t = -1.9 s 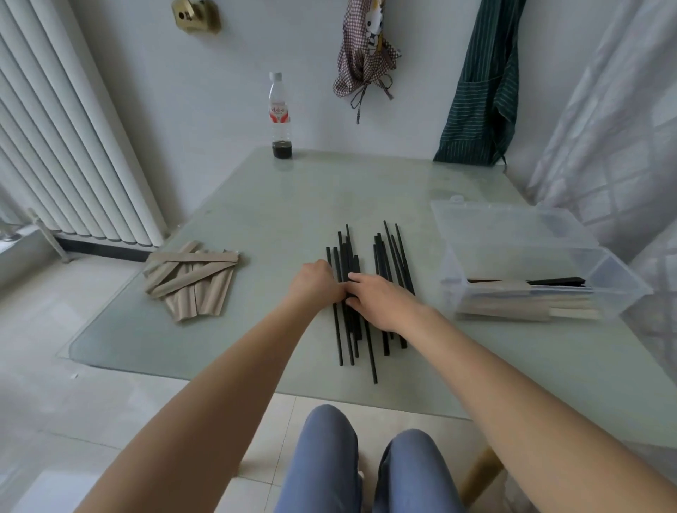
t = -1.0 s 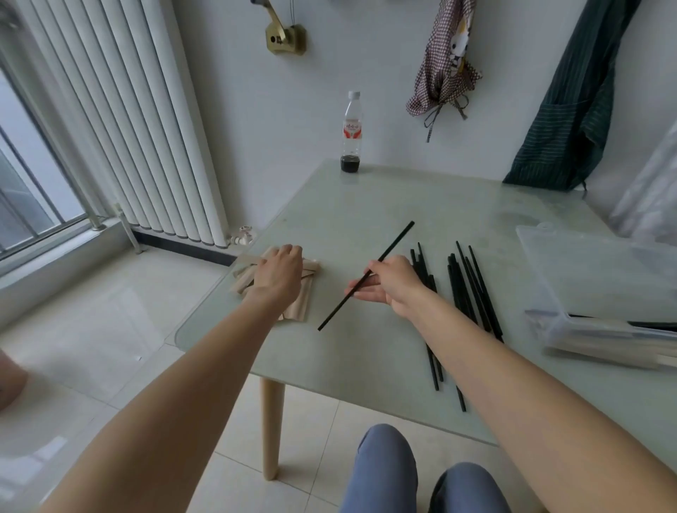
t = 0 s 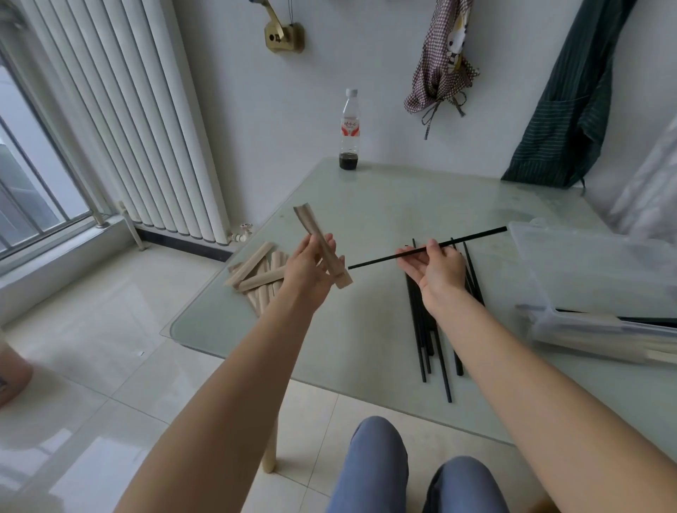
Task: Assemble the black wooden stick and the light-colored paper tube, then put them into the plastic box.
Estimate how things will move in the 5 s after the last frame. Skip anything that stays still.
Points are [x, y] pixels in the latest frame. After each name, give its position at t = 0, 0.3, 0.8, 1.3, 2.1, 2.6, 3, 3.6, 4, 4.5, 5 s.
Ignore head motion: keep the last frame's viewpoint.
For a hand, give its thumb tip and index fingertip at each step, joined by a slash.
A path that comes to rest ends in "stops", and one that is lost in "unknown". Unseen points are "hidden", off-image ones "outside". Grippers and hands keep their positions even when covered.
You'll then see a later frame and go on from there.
black wooden stick: [426, 249] [431, 248] [426, 252] [419, 247] [369, 245] [338, 257] [332, 252] [325, 256] [331, 251] [344, 242] [359, 239]
light brown paper tube: [322, 245] [324, 246] [314, 237] [344, 233] [327, 240] [306, 251] [298, 251] [291, 256] [305, 250] [313, 238] [317, 233]
black wooden stick: hidden hidden hidden hidden [418, 318] [418, 318] [413, 317] [417, 240] [420, 239] [397, 240] [367, 238]
left hand: [319, 238]/[326, 231] [320, 236]/[330, 234] [310, 225]/[314, 217] [353, 235]/[355, 234] [344, 242]/[343, 242] [324, 250]/[325, 252] [317, 248]/[319, 250] [312, 251]/[310, 253] [326, 246]/[327, 251] [335, 236]/[334, 239] [340, 233]/[339, 234]
right hand: [430, 241]/[421, 247] [434, 241]/[425, 248] [402, 245]/[405, 246] [391, 241]/[398, 240] [407, 244]/[412, 247] [419, 298]/[421, 290] [416, 294]/[412, 297] [425, 237]/[422, 237] [421, 237]/[422, 238] [406, 238]/[408, 250] [445, 238]/[444, 234]

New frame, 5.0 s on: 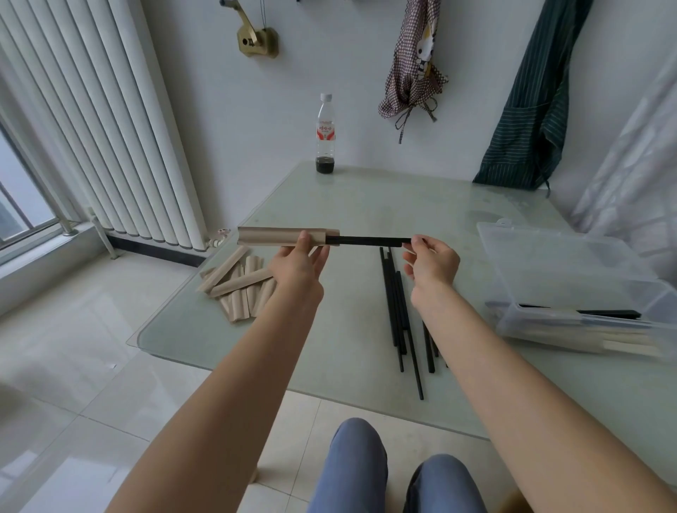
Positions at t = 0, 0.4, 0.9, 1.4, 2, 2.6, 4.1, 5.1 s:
black wooden stick: [330, 241] [336, 236] [412, 227] [539, 251] [585, 292] [580, 310] stops
light brown paper tube: [288, 236] [297, 231] [387, 218] [517, 241] [561, 290] [550, 304] stops
black wooden stick: [337, 239] [339, 232] [415, 225] [543, 249] [588, 291] [583, 308] stops
black wooden stick: hidden hidden hidden hidden [410, 289] [410, 289] [351, 281] [369, 236]
light brown paper tube: [246, 280] [246, 280] [246, 280] [246, 280] [246, 280] [246, 280] [246, 280] [279, 243]
left hand: [312, 235]/[311, 236] [322, 228]/[321, 231] [411, 222]/[407, 224] [466, 224]/[460, 223] [522, 279]/[528, 279] [488, 257]/[497, 252] [328, 291]/[327, 292] [285, 233]/[281, 233]
right hand: [414, 239]/[414, 235] [417, 229]/[413, 232] [473, 245]/[466, 236] [599, 270]/[590, 269] [639, 302]/[619, 292] [580, 264]/[566, 257] [339, 277]/[347, 284] [349, 242]/[355, 244]

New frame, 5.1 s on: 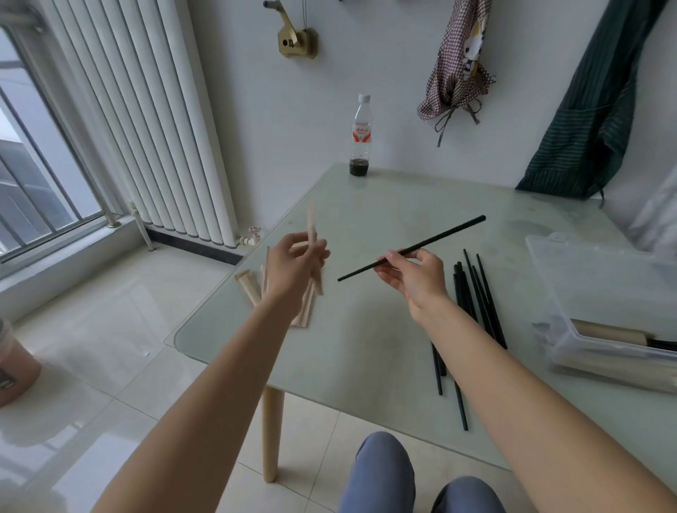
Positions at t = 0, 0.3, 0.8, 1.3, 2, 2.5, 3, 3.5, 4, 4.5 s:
black wooden stick: [413, 249] [441, 248] [458, 252] [470, 262] [426, 251] [394, 246] [368, 255] [355, 255] [356, 251] [363, 257]
light brown paper tube: [314, 250] [326, 249] [325, 240] [348, 244] [337, 231] [336, 236] [329, 251] [324, 250] [320, 261] [323, 259]
black wooden stick: hidden hidden hidden hidden [438, 332] [438, 332] [438, 332] [441, 333] [448, 257] [472, 254]
left hand: [323, 240]/[318, 240] [329, 241]/[338, 236] [339, 235]/[338, 224] [355, 241]/[364, 235] [347, 231]/[364, 234] [349, 234]/[362, 238] [346, 249]/[355, 252] [345, 247]/[347, 249] [340, 253]/[339, 255] [343, 255]/[348, 256]
right hand: [388, 252]/[394, 255] [417, 245]/[423, 252] [418, 245]/[423, 251] [402, 246]/[415, 254] [436, 243]/[430, 250] [449, 244]/[450, 246] [427, 293]/[432, 301] [444, 316]/[435, 322] [438, 254]/[441, 252] [446, 249]/[459, 247]

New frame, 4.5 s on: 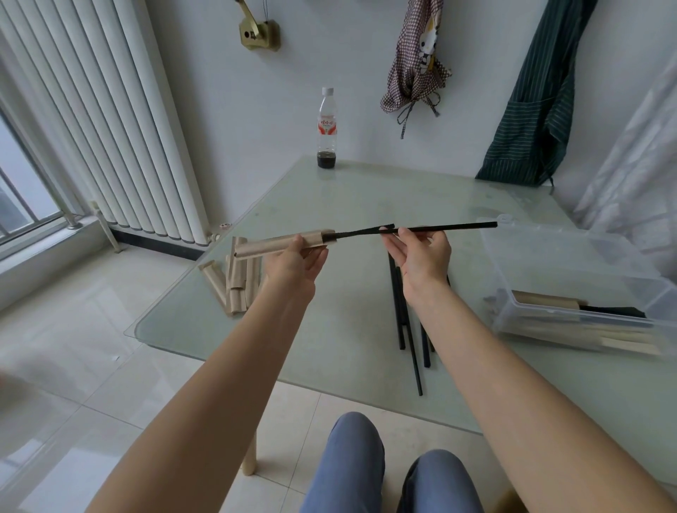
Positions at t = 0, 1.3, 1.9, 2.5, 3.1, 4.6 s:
black wooden stick: [319, 239] [326, 238] [348, 236] [478, 239] [559, 249] [583, 305]
light brown paper tube: [284, 244] [289, 236] [316, 232] [441, 228] [520, 236] [547, 298]
black wooden stick: [415, 230] [387, 235] [354, 233] [487, 238] [569, 248] [588, 305]
left hand: [304, 239]/[308, 240] [317, 235]/[316, 238] [343, 233]/[344, 237] [474, 234]/[471, 238] [529, 234]/[539, 242] [519, 279]/[521, 282]
right hand: [400, 230]/[410, 227] [410, 227]/[448, 229] [438, 228]/[429, 228] [559, 252]/[553, 247] [651, 275]/[637, 276] [600, 307]/[581, 301]

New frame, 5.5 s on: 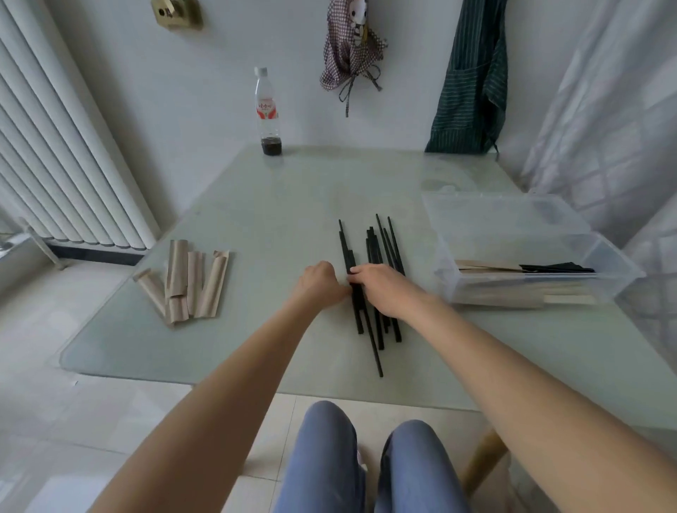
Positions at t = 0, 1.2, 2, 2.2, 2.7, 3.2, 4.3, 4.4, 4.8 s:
black wooden stick: [352, 282] [307, 269] [315, 248] [324, 256] [348, 250] [355, 243] [284, 263] [280, 263] [276, 256]
light brown paper tube: [209, 286] [209, 286] [230, 249] [224, 245] [233, 258] [247, 259] [259, 265] [255, 266] [234, 268]
left hand: [346, 288]/[332, 293] [305, 276]/[295, 294] [220, 255]/[229, 252] [223, 247]/[227, 246] [243, 242]/[250, 251] [257, 248]/[266, 252] [275, 257]/[283, 261] [266, 258]/[275, 263] [242, 259]/[257, 260]
right hand: [377, 281]/[351, 275] [302, 268]/[300, 273] [314, 246]/[308, 257] [320, 253]/[307, 249] [325, 243]/[321, 248] [325, 245]/[317, 243] [321, 258]/[317, 253] [327, 259]/[321, 241] [362, 273]/[359, 264]

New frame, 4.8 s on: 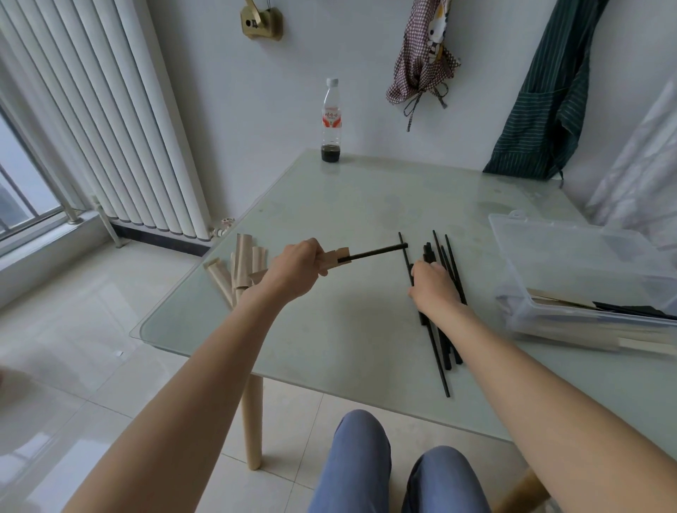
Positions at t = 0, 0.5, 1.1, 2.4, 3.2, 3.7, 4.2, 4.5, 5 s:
black wooden stick: [340, 260] [325, 260] [308, 253] [342, 252] [512, 256] [587, 286] [603, 305] stops
light brown paper tube: [300, 268] [290, 271] [271, 268] [310, 248] [480, 247] [555, 276] [564, 297] stops
black wooden stick: [413, 278] [405, 269] [401, 268] [352, 249] [517, 254] [593, 285] [609, 304] stops
left hand: [309, 260]/[322, 262] [311, 258]/[314, 263] [289, 252]/[303, 255] [340, 245]/[346, 253] [519, 249]/[517, 258] [589, 281]/[602, 290] [596, 298]/[593, 296] [547, 256]/[552, 254] [414, 293]/[388, 280]
right hand: [421, 288]/[418, 279] [412, 272]/[412, 276] [390, 266]/[396, 277] [403, 243]/[405, 249] [569, 260]/[566, 267] [633, 293]/[625, 295] [637, 304]/[624, 317] [604, 277]/[585, 268] [440, 303]/[435, 277]

